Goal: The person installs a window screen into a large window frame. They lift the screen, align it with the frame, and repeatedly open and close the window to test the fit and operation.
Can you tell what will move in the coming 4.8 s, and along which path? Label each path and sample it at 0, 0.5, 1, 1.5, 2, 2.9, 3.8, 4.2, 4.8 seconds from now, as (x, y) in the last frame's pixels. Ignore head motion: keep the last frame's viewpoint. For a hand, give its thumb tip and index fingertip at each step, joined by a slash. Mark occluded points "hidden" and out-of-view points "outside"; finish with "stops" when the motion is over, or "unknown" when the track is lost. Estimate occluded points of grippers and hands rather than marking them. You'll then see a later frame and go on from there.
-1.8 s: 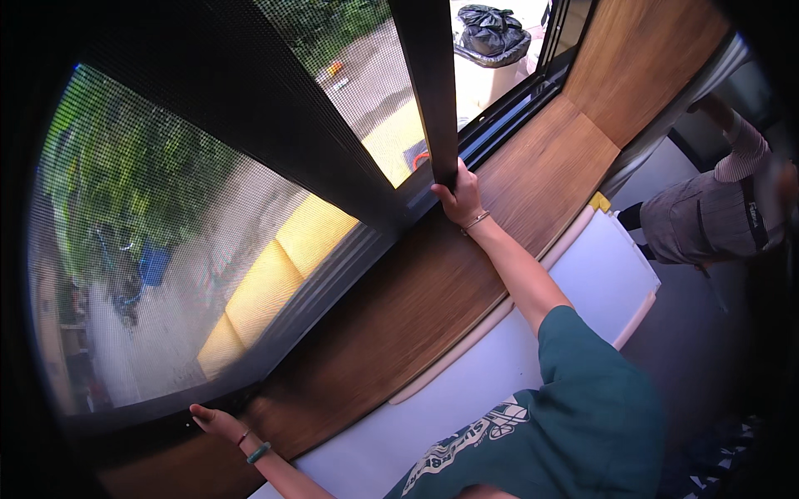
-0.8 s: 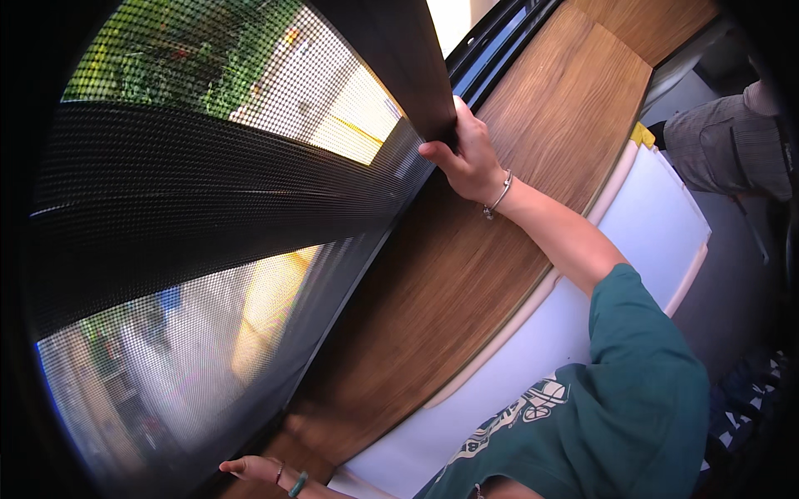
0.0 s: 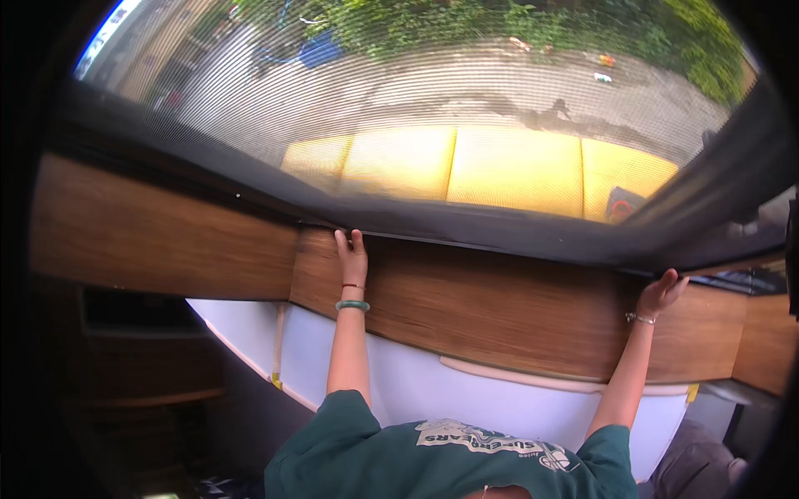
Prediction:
black-framed mesh window screen: (437, 94) (504, 56) (553, 60) (546, 119) (588, 113) (583, 69) (573, 119) (560, 94) (586, 106)
left hand: (361, 225)/(354, 227) (395, 222)/(410, 242) (395, 218)/(416, 228) (364, 231)/(380, 221) (357, 226)/(370, 213) (383, 229)/(394, 226) (378, 240)/(387, 234) (377, 238)/(387, 236) (374, 234)/(386, 229)
right hand: (675, 274)/(677, 268) (701, 272)/(703, 258) (705, 270)/(710, 252) (680, 290)/(681, 264) (691, 290)/(681, 260) (692, 276)/(675, 248) (693, 278)/(671, 265) (674, 276)/(669, 258) (680, 275)/(671, 251)

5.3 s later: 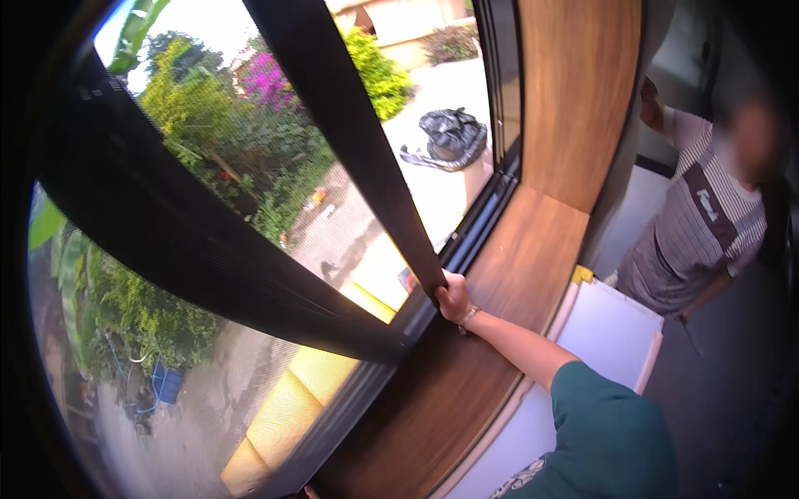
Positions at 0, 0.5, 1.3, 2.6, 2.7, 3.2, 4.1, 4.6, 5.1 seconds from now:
black-framed mesh window screen: (187, 200) hidden hidden hidden hidden (122, 43) (280, 226) (295, 275) (297, 315)
left hand: (296, 492)/(292, 497) (221, 478)/(210, 480) (214, 472)/(209, 470) (234, 416)/(231, 423) (229, 412)/(226, 419) (220, 423)/(218, 430) (192, 458)/(191, 461) (194, 451)/(193, 461) (212, 433)/(204, 449)
right hand: (435, 291)/(429, 281) (408, 258)/(423, 247) (423, 223)/(437, 216) (470, 156)/(473, 157) (467, 148)/(471, 150) (465, 150)/(469, 149) (478, 138)/(482, 147) (490, 124)/(491, 130) (492, 114)/(492, 135)

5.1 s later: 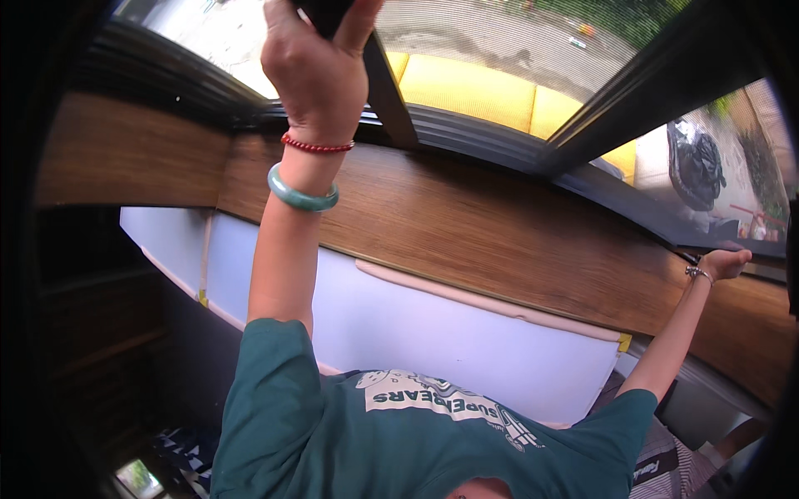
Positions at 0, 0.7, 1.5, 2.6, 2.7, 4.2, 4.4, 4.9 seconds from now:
black-framed mesh window screen: (587, 75) (658, 76) (740, 182) (729, 153) (733, 157) hidden hidden hidden
left hand: outside (388, 139)/(376, 147) (459, 160)/(472, 175) (470, 135)/(454, 100) (478, 138)/(464, 104) (432, 72)/(394, 44) (485, 92)/(443, 57) (496, 92)/(476, 60)
right hand: (749, 254)/(730, 246) (758, 262)/(752, 256) (770, 285)/(760, 273) (768, 284)/(760, 271) (768, 285)/(760, 272) (742, 247)/(731, 243) (741, 250)/(732, 245) (743, 240)/(739, 235)

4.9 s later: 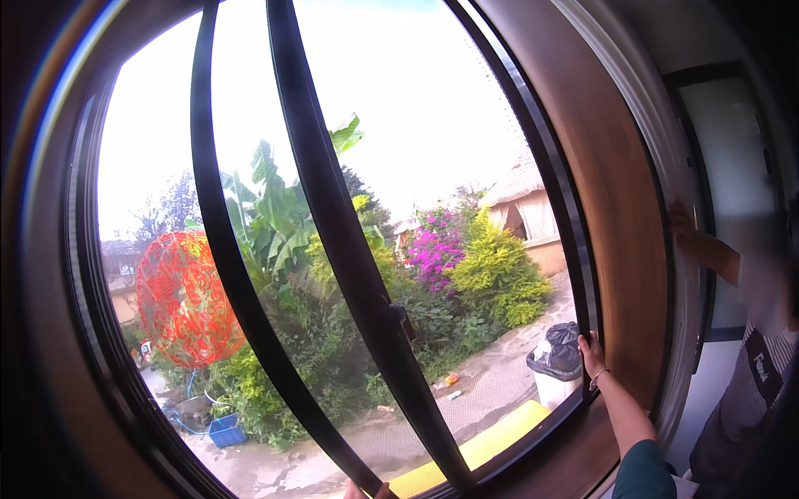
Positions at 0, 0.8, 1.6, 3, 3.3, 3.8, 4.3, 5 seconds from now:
black-framed mesh window screen: (393, 212) (390, 212) (372, 216) (298, 249) (273, 247) (338, 304) (370, 307) (340, 208)
left hand: (388, 485)/(372, 478) (359, 465)/(332, 463) (309, 416)/(288, 422) (251, 433)/(238, 440) (218, 438)/(210, 443) (262, 448)/(253, 450) (289, 450)/(270, 450) (291, 450)/(272, 452)
right hand: (582, 336)/(584, 336) (577, 294)/(577, 291) (546, 228)/(549, 213) (506, 251)/(518, 220) (479, 271)/(495, 238) (537, 244)/(551, 230) (551, 245)/(565, 230) (533, 259)/(549, 230)

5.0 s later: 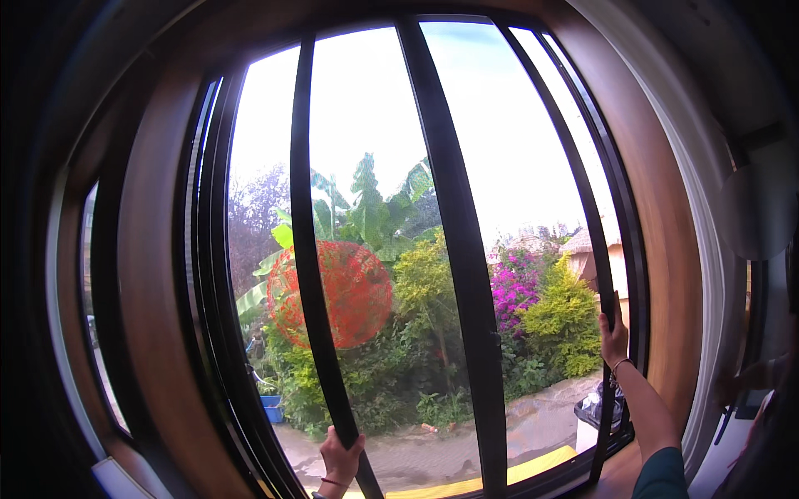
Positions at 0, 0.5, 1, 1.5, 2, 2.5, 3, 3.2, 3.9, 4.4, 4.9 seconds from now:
black-framed mesh window screen: (462, 249) (456, 256) (460, 255) (451, 255) (461, 260) (462, 257) (459, 262) (461, 264) (453, 407) (439, 427) (452, 427)
left hand: (364, 438)/(345, 436) (358, 434)/(338, 433) (360, 438)/(339, 439) (352, 439)/(331, 438) (362, 440)/(342, 440) (363, 439)/(342, 440) (354, 434)/(333, 433) (357, 430)/(337, 429) (336, 419)/(317, 419) (354, 409)/(338, 409) (332, 409)/(315, 413)
right hand: (602, 315)/(619, 293) (601, 312)/(617, 290) (604, 307)/(619, 284) (600, 310)/(615, 289) (608, 306)/(623, 283) (612, 304)/(626, 280) (606, 306)/(617, 286) (606, 301)/(619, 279) (603, 291)/(608, 282) unknown

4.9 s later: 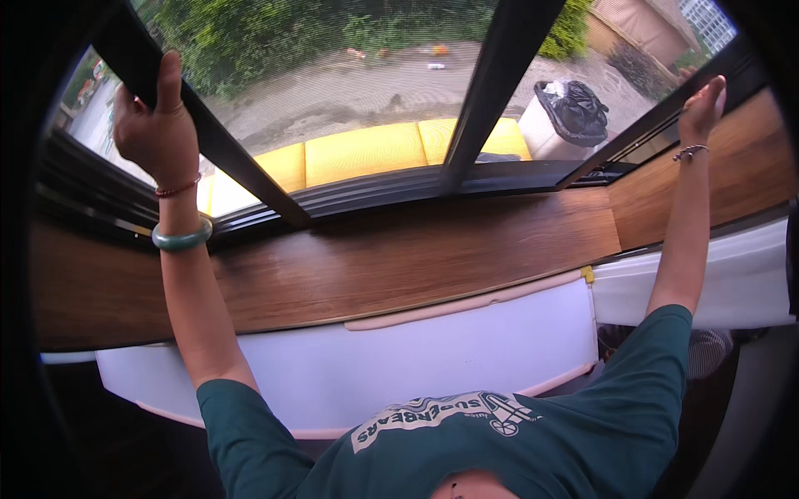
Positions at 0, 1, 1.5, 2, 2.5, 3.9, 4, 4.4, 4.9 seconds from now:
black-framed mesh window screen: (424, 50) (511, 56) (461, 55) (361, 85) (402, 69) hidden hidden hidden hidden
right hand: (713, 82)/(693, 69) (609, 159)/(573, 158) (605, 155)/(571, 153) (619, 165)/(608, 150) (623, 153)/(609, 140) (589, 137)/(600, 134) (593, 137)/(605, 132) (610, 140)/(613, 137) (607, 146)/(607, 145)

